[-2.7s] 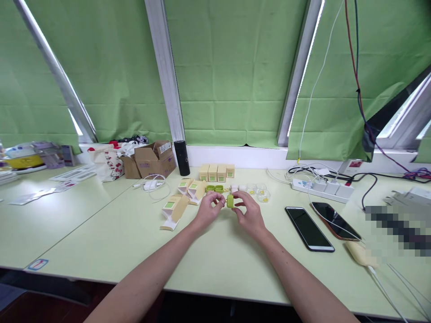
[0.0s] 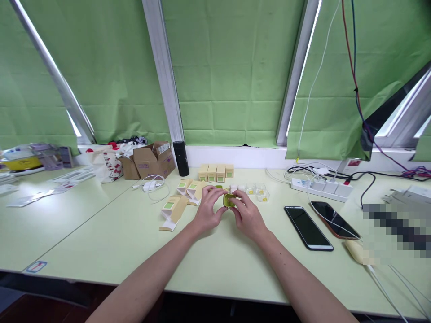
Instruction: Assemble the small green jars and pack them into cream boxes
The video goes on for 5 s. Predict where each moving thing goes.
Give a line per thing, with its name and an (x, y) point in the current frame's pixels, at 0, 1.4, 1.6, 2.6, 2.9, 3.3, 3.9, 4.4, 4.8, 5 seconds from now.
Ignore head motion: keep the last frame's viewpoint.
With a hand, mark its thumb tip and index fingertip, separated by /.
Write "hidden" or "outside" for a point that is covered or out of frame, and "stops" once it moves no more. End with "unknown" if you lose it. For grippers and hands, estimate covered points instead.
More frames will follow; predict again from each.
green jar lid: (229, 200) (229, 200) (229, 199) (229, 198) (229, 200) (228, 205) (219, 194) stops
left hand: (226, 206)/(229, 194) (228, 206)/(229, 194) (228, 206)/(229, 193) (220, 201)/(225, 191) (224, 206)/(229, 190) (223, 207)/(234, 198) (224, 202)/(217, 190) stops
right hand: (236, 207)/(226, 200) (236, 207)/(226, 203) (236, 206)/(226, 201) (236, 201)/(231, 197) (234, 198)/(231, 201) (233, 199)/(229, 203) (242, 203)/(238, 199) (239, 196)/(234, 189) (238, 196)/(233, 193) (236, 192)/(237, 190)

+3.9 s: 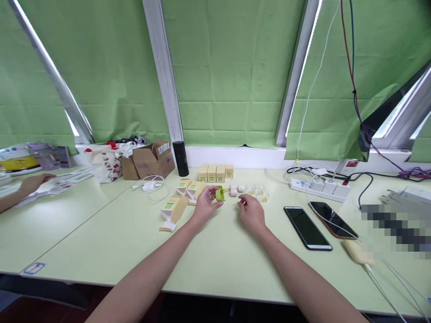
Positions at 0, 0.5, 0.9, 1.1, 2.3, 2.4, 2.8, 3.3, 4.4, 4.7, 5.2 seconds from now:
green jar lid: (220, 195) (220, 196) (219, 195) (219, 194) (220, 195) (220, 196) (220, 195) (222, 196) (225, 200) stops
small white inner cup: (233, 190) (232, 190) (231, 191) (233, 190) (240, 198) (239, 197) (237, 195) (233, 197) stops
left hand: (224, 203)/(217, 190) (223, 205)/(216, 191) (223, 204)/(215, 191) (223, 203)/(214, 190) (224, 204)/(216, 192) (224, 204)/(216, 192) (223, 203)/(217, 191) (225, 204)/(221, 191) (228, 208)/(226, 194) stops
right hand: (242, 203)/(238, 199) (239, 196)/(234, 189) (237, 196)/(233, 193) (235, 193)/(236, 191) (237, 199)/(239, 193) (236, 199)/(239, 194) (235, 199)/(236, 193) (231, 197)/(232, 196) (231, 198)/(230, 202) (231, 198)/(229, 201) (232, 196)/(230, 195)

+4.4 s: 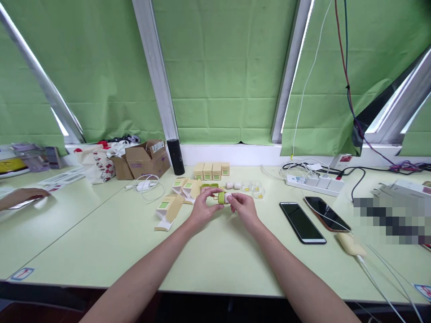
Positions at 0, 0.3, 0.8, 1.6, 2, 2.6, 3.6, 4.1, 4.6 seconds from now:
left hand: (224, 206)/(222, 192) (225, 206)/(223, 192) (225, 204)/(223, 191) (223, 199)/(222, 185) (223, 197)/(225, 188) (224, 197)/(227, 192) (227, 199)/(225, 191) stops
right hand: (227, 196)/(226, 199) (226, 195)/(225, 199) (227, 194)/(226, 193) (225, 196)/(228, 193) (226, 202)/(225, 191) (228, 203)/(221, 195) (229, 204)/(222, 197) (229, 204)/(223, 191) (230, 205)/(222, 196)

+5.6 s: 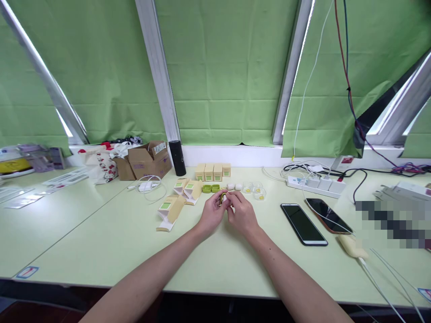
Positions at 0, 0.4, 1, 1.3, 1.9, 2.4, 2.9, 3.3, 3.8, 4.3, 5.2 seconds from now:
green jar lid: (223, 198) (225, 196) (223, 193) (225, 196) (226, 198) (225, 199) (226, 196) (222, 192) (217, 189) stops
small white inner cup: (226, 199) (226, 198) (228, 195) (229, 192) hidden hidden hidden hidden (221, 192) stops
clear jar base: (260, 194) (260, 194) (260, 194) (260, 194) (260, 194) (260, 194) (260, 194) (260, 194) (259, 194) (236, 202) (235, 192)
left hand: (231, 199)/(229, 192) (229, 199)/(228, 190) (223, 194)/(223, 188) (219, 196)/(218, 187) (222, 203)/(228, 192) (224, 203)/(228, 193) (225, 202)/(225, 190) (222, 195)/(221, 190) (215, 188)/(218, 193) (213, 187)/(216, 193) (212, 186)/(216, 192)
right hand: (231, 205)/(224, 197) (228, 206)/(225, 191) (229, 202)/(230, 191) (229, 199)/(231, 191) (231, 193)/(231, 196) (232, 191)/(231, 199) (235, 190)/(232, 200) (252, 194)/(249, 190) (263, 198)/(259, 194) (240, 205)/(236, 204) (239, 193)/(237, 192)

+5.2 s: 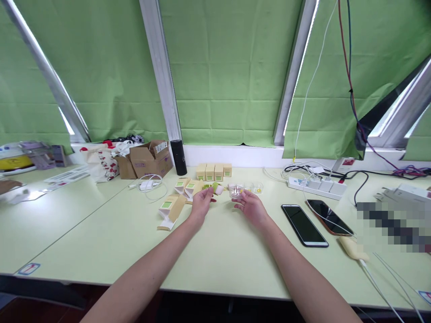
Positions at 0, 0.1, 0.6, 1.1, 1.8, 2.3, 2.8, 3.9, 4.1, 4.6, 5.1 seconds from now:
green jar lid: (215, 188) (215, 187) (215, 188) (217, 190) (220, 192) (221, 192) (222, 193) (224, 195) (225, 195) (227, 194) (228, 194)
small white inner cup: (219, 190) (219, 190) (219, 191) (221, 192) (223, 196) (223, 196) (224, 197) hidden hidden hidden hidden
clear jar base: (236, 192) (237, 193) (238, 194) (231, 200) stops
left hand: (213, 186)/(217, 192) (213, 186)/(217, 192) (213, 186)/(217, 192) (217, 189)/(219, 193) (220, 192)/(220, 195) (220, 192)/(221, 195) (221, 193)/(221, 195) (223, 197)/(223, 195) (223, 196)/(223, 194) (227, 203)/(223, 190) (227, 202)/(225, 190)
right hand: (240, 193)/(238, 192) (244, 191)/(239, 192) (243, 191)/(239, 187) (231, 205)/(235, 192) (228, 203)/(230, 197) (229, 203)/(230, 196) (229, 202)/(230, 196) (226, 206)/(228, 194) (226, 205)/(228, 193) (230, 200)/(231, 190) (231, 199)/(231, 191)

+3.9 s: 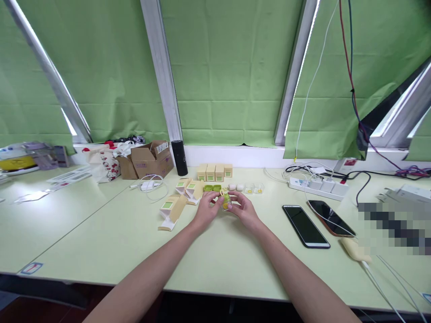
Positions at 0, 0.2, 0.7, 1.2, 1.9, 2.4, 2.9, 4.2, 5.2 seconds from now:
green jar lid: (225, 196) (226, 196) (228, 195) (229, 195) (231, 192) (230, 193) (225, 195) (227, 204) (227, 205)
clear jar base: (226, 203) (226, 203) (228, 201) (229, 201) (233, 198) (230, 198) (228, 198) (227, 210) (227, 212)
left hand: (224, 197)/(224, 196) (224, 197)/(224, 195) (228, 203)/(224, 191) (228, 202)/(226, 191) (226, 201)/(226, 189) (227, 200)/(224, 188) (230, 203)/(224, 188) (229, 212)/(230, 201) (181, 203)/(178, 192)
right hand: (226, 206)/(229, 194) (227, 205)/(229, 193) (230, 200)/(232, 190) (232, 199)/(232, 192) (236, 196)/(235, 190) (236, 196)/(237, 189) (231, 203)/(236, 188) (240, 195)/(243, 191) (240, 196)/(243, 191)

